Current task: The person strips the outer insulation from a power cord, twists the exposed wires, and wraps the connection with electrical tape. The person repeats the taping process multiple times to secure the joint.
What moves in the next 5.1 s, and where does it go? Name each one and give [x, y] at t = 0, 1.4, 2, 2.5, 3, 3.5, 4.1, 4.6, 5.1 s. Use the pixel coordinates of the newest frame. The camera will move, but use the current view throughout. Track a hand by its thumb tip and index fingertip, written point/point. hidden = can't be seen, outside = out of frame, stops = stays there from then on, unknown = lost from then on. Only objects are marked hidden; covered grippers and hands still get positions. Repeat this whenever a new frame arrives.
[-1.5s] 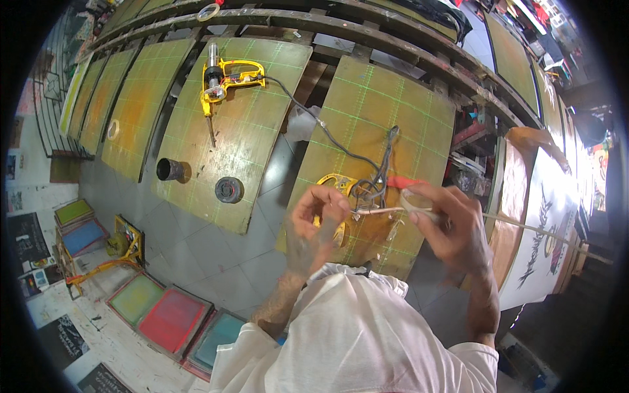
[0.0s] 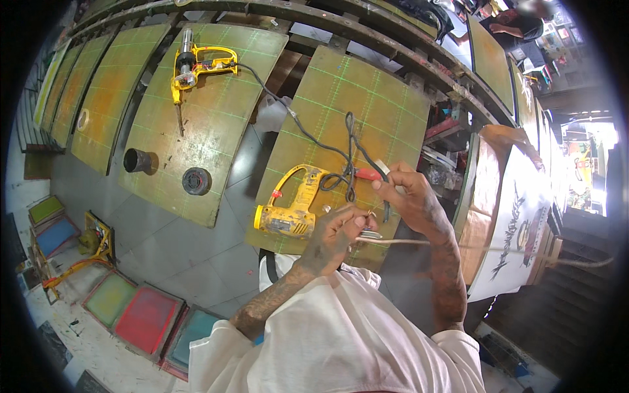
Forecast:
beige power cord: [423, 242] [457, 258] [454, 267] [455, 265] [454, 261] [451, 253] [459, 255] [449, 246] [452, 243]
roll of clear tape: [384, 171] [392, 217] [392, 220] [388, 236] [391, 240] [399, 254] [400, 252] [396, 246] [394, 252]
left hand: [360, 216]/[369, 226] [369, 223]/[379, 224] [374, 229]/[384, 229] [363, 219]/[386, 226] [366, 228]/[385, 233] [376, 238]/[386, 238] [377, 243]/[382, 241] [368, 238]/[377, 242] [374, 238]/[376, 222]
right hand: [373, 186]/[385, 192] [408, 230]/[403, 218] [404, 236]/[402, 223] [400, 249]/[399, 241] [405, 249]/[405, 246] [394, 254]/[395, 242] [388, 250]/[386, 246] [381, 242]/[377, 243] [395, 234]/[392, 234]

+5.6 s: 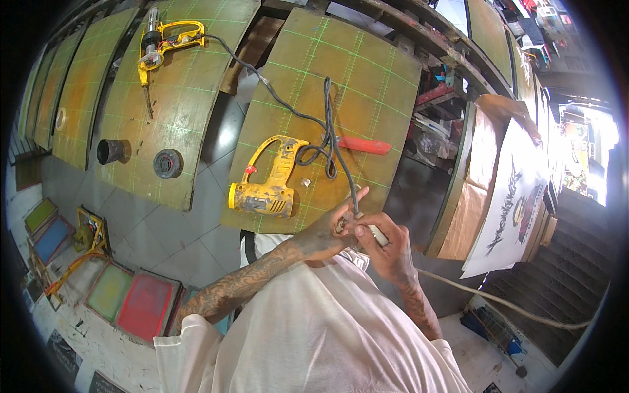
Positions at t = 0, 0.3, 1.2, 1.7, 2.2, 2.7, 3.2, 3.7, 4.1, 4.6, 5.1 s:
beige power cord: [442, 279] [442, 282] [432, 221] [411, 258] [401, 249] [415, 221] [438, 241] [373, 235] [400, 227] [396, 224] [394, 230]
roll of clear tape: [378, 235] [383, 237] [368, 206] [394, 189] [447, 174] [422, 186] [393, 194] [390, 194] [380, 182] [372, 183] [372, 183]
left hand: [369, 237]/[364, 192] [373, 235]/[371, 201] [346, 223]/[338, 212] [343, 213]/[340, 224] [312, 213]/[318, 229] [328, 203]/[336, 217] [313, 198]/[324, 210] [288, 178]/[303, 180] [292, 193]/[278, 171] [288, 194]/[291, 180] [285, 193]/[282, 174]
right hand: [359, 229]/[357, 224] [365, 233]/[363, 227] [345, 209]/[355, 198] [374, 194]/[384, 182] [432, 172]/[436, 166] [406, 187]/[408, 180] [387, 193]/[382, 190] [381, 195]/[384, 184] [359, 188]/[374, 158] [338, 205]/[342, 197] [336, 203]/[337, 199]

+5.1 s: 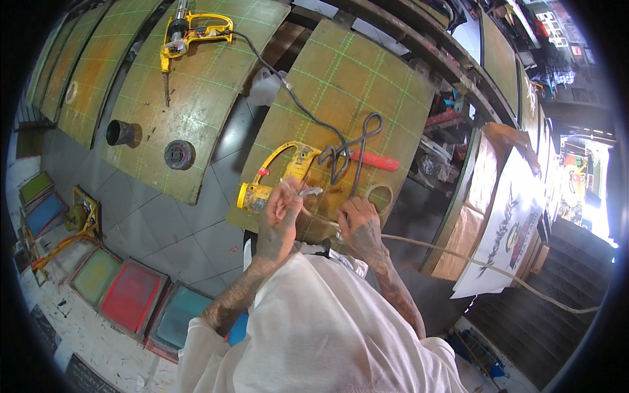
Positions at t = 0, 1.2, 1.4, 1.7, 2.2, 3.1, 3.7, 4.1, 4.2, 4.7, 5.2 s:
beige power cord: [408, 240] [471, 248] [471, 248] [471, 248] [471, 248] [471, 248] [471, 248] [471, 248] [471, 248] [444, 255] [482, 209]
black heat gun cord: [347, 145] [338, 151] [342, 153] [343, 152] [353, 160] [347, 163] [354, 161] [337, 153] [337, 153] [363, 163] [361, 156]
left hand: [300, 197]/[297, 179] [403, 245]/[386, 241] [399, 253]/[382, 249] [387, 277]/[374, 271] [366, 246]/[353, 250] [389, 235]/[371, 252] [407, 246]/[390, 244] [408, 220]/[399, 223] [405, 212]/[400, 213] [339, 144]/[335, 134] [337, 150]/[335, 139]
right hand: [343, 213]/[344, 210] [413, 229]/[411, 238] [406, 245]/[404, 256] [413, 252]/[409, 264] [507, 240]/[497, 248] [406, 248]/[422, 233] [421, 246]/[413, 258] [414, 232]/[415, 226] [411, 223]/[415, 218] [442, 181]/[440, 174] [399, 175]/[398, 171]

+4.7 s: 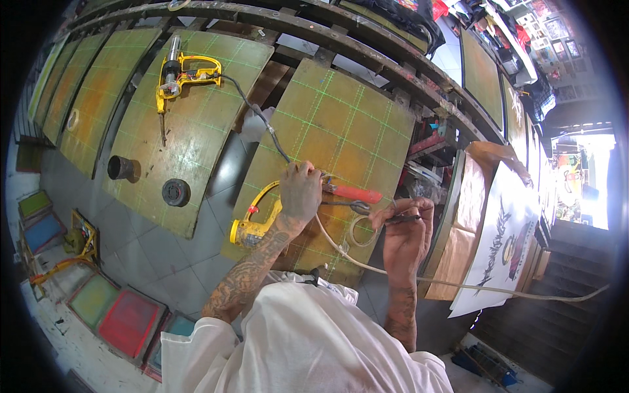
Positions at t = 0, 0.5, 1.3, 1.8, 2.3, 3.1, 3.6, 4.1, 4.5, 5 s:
beige power cord: [423, 279] [435, 239] [462, 258] [468, 275] [480, 278] [475, 286] [467, 287] [467, 308] [448, 321] [442, 361]
black heat gun cord: [332, 203] [324, 199] [327, 200] [323, 206] [321, 207] [320, 206] [318, 205] [321, 203] [324, 205] [328, 206]
left hand: [322, 181]/[318, 171] [312, 191]/[311, 181] [313, 231]/[308, 217] [315, 238]/[309, 223] [316, 259]/[310, 244] [328, 271]/[326, 266] [325, 274]/[337, 270] [332, 305]/[359, 290] [324, 328]/[357, 321] [323, 330]/[349, 291]
right hand: [414, 211]/[412, 205] [370, 210]/[369, 206] [379, 217]/[362, 211] [377, 249]/[368, 221] [358, 239]/[356, 233] [366, 250]/[368, 248] [363, 247]/[372, 250] [371, 255]/[381, 248] [382, 282]/[362, 269] [378, 284]/[370, 279]

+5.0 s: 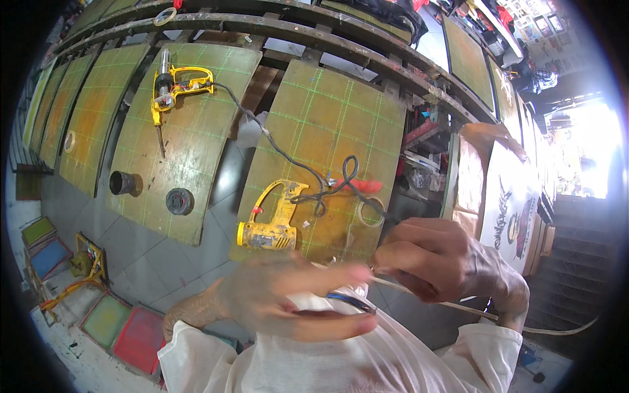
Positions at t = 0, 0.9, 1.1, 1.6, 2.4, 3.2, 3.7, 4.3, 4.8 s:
beige power cord: [452, 306] [456, 240] [470, 231] [391, 243] [494, 261] [565, 332] [445, 241] [381, 231] [566, 328]
black heat gun cord: [326, 192] [326, 181] [333, 187] [332, 190] [331, 187] [330, 179] [325, 194] [317, 194] [313, 195]
left hand: [336, 311]/[356, 268] [381, 286]/[385, 293] [383, 280]/[387, 284] [374, 268]/[376, 270] [378, 257]/[381, 256] [367, 268]/[364, 270] [363, 289]/[361, 280] [365, 296]/[364, 283] [369, 285]/[369, 268]
right hand: [385, 263]/[375, 256] [410, 289]/[402, 286] [410, 281]/[404, 268] [413, 270]/[407, 259] [399, 290]/[392, 279] [396, 285]/[394, 278] [385, 289]/[383, 272] [391, 291]/[384, 275] [383, 286]/[379, 272]

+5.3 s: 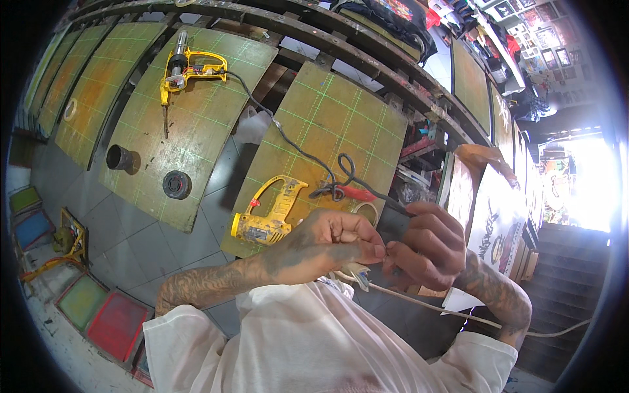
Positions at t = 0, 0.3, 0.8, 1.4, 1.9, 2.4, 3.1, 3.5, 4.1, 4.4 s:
beige power cord: [442, 309] [430, 331] [563, 309] [491, 236] [479, 324] [539, 359] [559, 310] [442, 321] [473, 328] [462, 327]
black heat gun cord: [336, 184] [343, 176] [373, 176] [386, 186] [377, 185] [364, 185] [367, 184] [364, 187] [337, 212] [382, 169]
left hand: [379, 250]/[380, 255] [375, 253]/[371, 256] [367, 256]/[357, 253] [363, 260]/[354, 258] [357, 263]/[349, 262] [361, 274]/[353, 270] [364, 278]/[357, 277] [354, 273]/[352, 268] [370, 286]/[358, 282] [356, 288]/[353, 284]
right hand: [391, 247]/[391, 246] [395, 249]/[395, 251] [382, 263]/[386, 256] [384, 272]/[388, 258] [380, 275]/[382, 268] [373, 279]/[378, 266] [389, 290]/[379, 283] [382, 275]/[376, 265] [378, 289]/[372, 272] [388, 290]/[380, 299]

